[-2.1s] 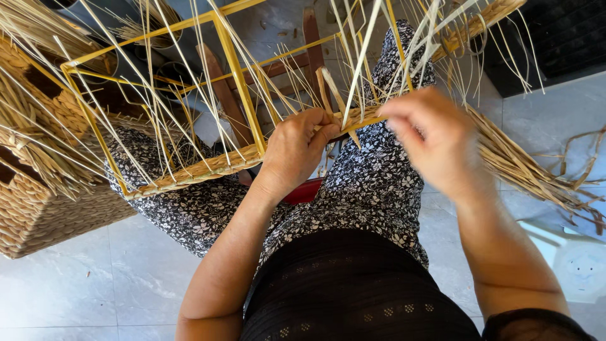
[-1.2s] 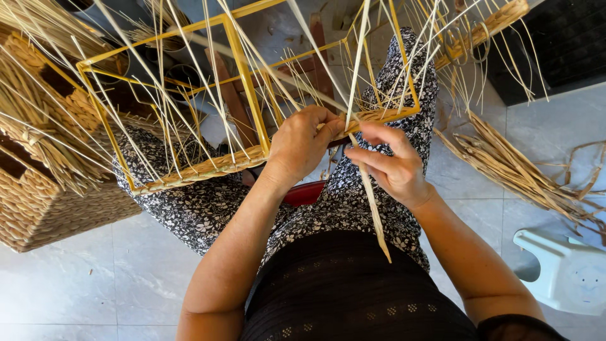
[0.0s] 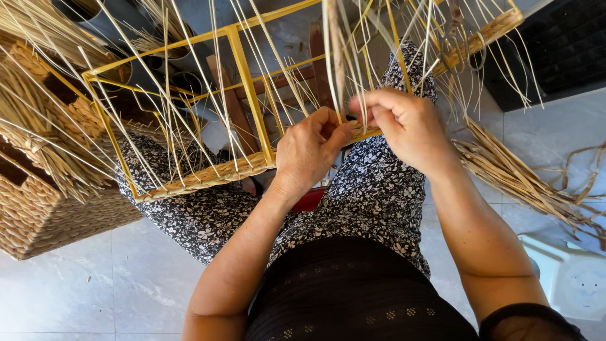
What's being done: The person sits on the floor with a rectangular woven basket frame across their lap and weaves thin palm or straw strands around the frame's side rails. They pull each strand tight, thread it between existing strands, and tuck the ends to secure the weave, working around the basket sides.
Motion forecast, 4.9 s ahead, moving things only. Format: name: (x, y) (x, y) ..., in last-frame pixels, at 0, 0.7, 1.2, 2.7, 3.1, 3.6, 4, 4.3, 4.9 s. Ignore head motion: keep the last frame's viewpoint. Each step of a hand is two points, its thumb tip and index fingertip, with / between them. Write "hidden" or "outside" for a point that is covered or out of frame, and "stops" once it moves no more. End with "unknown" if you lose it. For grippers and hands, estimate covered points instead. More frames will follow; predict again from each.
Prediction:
flat tan straw strand: (338, 57) (345, 51) (351, 85) (350, 114) (352, 117) (363, 208) (452, 188) (449, 150) (343, 58)
left hand: (350, 126)/(336, 131) (338, 111)/(343, 127) (346, 150)/(339, 139) (346, 143)/(334, 141) (345, 131)/(331, 139) (347, 130)/(332, 138) (346, 136)/(345, 135) (357, 147)/(344, 137) (352, 122)/(345, 124)
right hand: (379, 103)/(363, 104) (343, 87)/(340, 80) (351, 56)/(347, 57) (370, 97)/(370, 85) (361, 161)/(365, 157) (356, 169)/(345, 162) (402, 175)/(389, 164) (387, 144)/(378, 137) (362, 95)/(343, 92)

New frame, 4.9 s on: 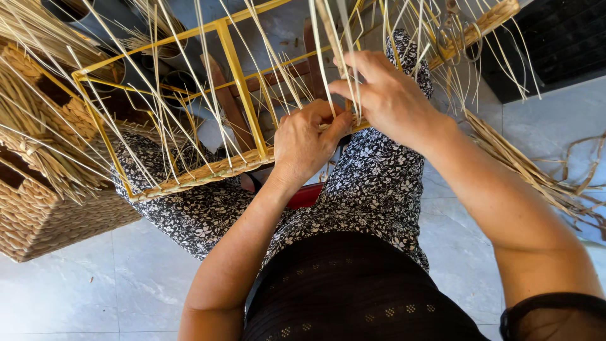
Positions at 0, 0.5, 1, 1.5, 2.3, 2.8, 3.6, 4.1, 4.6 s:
flat tan straw strand: (337, 52) (357, 87) (351, 89) (348, 98) (395, 173) (447, 155) (357, 61) (361, 73) (364, 90)
left hand: (348, 117)/(341, 119) (349, 141)/(340, 134) (346, 137)/(334, 129) (344, 139)/(336, 130) (350, 127)/(337, 132) (353, 140)/(349, 130) (350, 121)/(342, 121) (358, 163)/(350, 145) (359, 136)/(350, 126)
right hand: (357, 90)/(339, 87) (351, 76)/(342, 82) (346, 75)/(341, 78) (343, 101)/(344, 100) (406, 165)/(400, 160) (397, 142)/(392, 138) (374, 96)/(364, 91) (368, 50)/(362, 47) (366, 68)/(356, 65)

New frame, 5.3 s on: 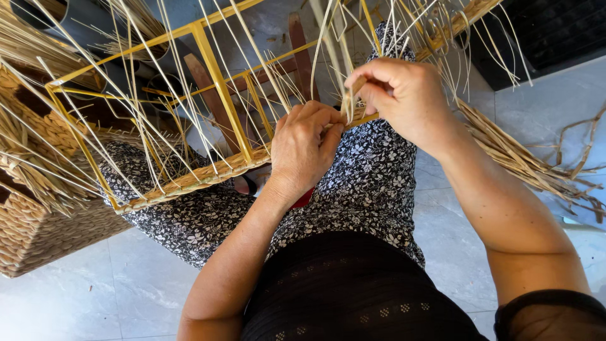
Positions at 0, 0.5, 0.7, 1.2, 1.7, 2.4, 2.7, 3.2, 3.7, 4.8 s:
flat tan straw strand: (352, 92) (352, 97) (353, 97) (349, 99) (387, 163) (414, 161) (405, 153) (359, 64) (335, 74) (339, 70)
left hand: (340, 128)/(340, 125) (347, 131)/(337, 123) (347, 131)/(336, 123) (339, 125)/(334, 123) (341, 120)/(332, 123) (347, 126)/(344, 120) (350, 134)/(340, 124) (350, 132)/(337, 129) (341, 146)/(330, 143) (338, 117)/(333, 120)
right hand: (359, 86)/(351, 82) (357, 86)/(347, 84) (355, 87)/(346, 86) (369, 106)/(369, 99) (407, 168)/(404, 166) (377, 154)/(374, 145) (361, 147)/(354, 140) (385, 103)/(401, 85) (380, 101)/(373, 103) (424, 49)/(418, 41)

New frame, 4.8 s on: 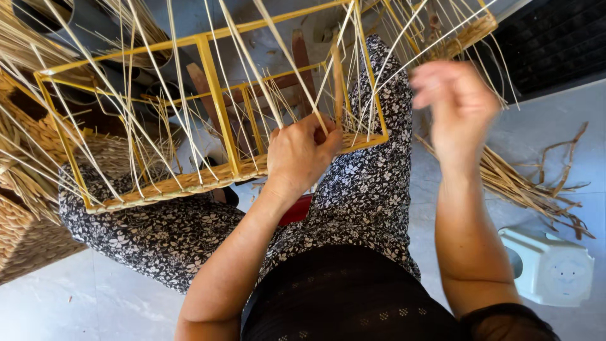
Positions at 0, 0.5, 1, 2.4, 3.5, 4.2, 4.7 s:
flat tan straw strand: (338, 87) (339, 102) (351, 118) (362, 190) (361, 85) (351, 89) (354, 117)
left hand: (336, 132)/(330, 135) (339, 156)/(327, 138) (338, 157)/(327, 147) (346, 142)/(330, 145) (347, 141)/(340, 138) (341, 130)/(334, 136) (349, 147)/(344, 140)
right hand: (420, 72)/(415, 64) (344, 84)/(331, 78) (355, 104)/(338, 102) (390, 186)/(384, 184) (390, 120)/(376, 112) (359, 124)/(343, 116) (360, 104)/(350, 101)

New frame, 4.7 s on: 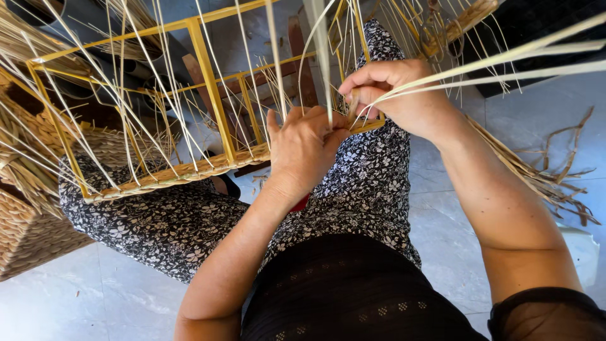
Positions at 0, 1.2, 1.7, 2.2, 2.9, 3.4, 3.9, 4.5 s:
flat tan straw strand: (353, 104) (356, 117) (354, 118) (385, 160) (358, 83) (355, 102) (359, 114) (356, 113)
left hand: (348, 135)/(343, 129) (344, 140)/(336, 129) (344, 125)/(333, 125) (351, 134)/(353, 126) (359, 128)/(346, 124) (357, 137)/(344, 122) (353, 140)/(343, 127) (349, 139)/(337, 119)
right hand: (359, 91)/(349, 88) (360, 116)/(351, 104) (357, 143)/(359, 139) (401, 173)/(402, 170) (400, 100)/(391, 91) (356, 94)/(349, 87) (366, 100)/(358, 96) (360, 97)/(354, 92)

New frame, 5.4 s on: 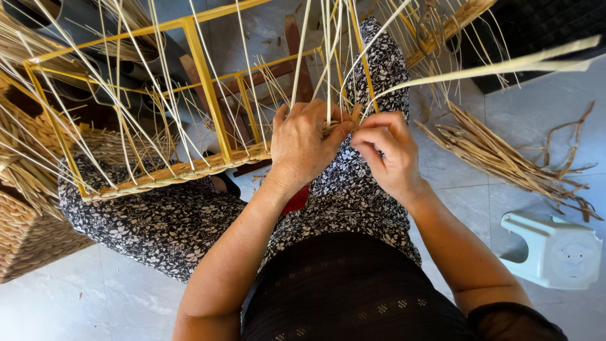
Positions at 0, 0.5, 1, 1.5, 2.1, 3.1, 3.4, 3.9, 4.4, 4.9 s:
flat tan straw strand: (355, 118) (389, 141) (354, 99) (356, 102) (358, 110) (351, 110) (354, 117) (355, 117) (376, 144) (360, 112)
left hand: (352, 125)/(339, 122) (353, 143)/(353, 128) (354, 126)/(347, 124) (360, 120)/(347, 118) (353, 140)/(348, 118) (351, 133)/(340, 125) (347, 135)/(341, 124) (346, 121)/(342, 121) (349, 127)/(357, 117) (360, 130)/(347, 124)
right hand: (357, 143)/(361, 140) (414, 147)/(420, 143) (371, 123)/(365, 121) (363, 100)/(350, 93) (364, 103)/(358, 95) (356, 98)/(350, 93) (360, 109)/(351, 103) (366, 134)/(365, 127) (389, 154)/(395, 151) (379, 102)/(380, 96)

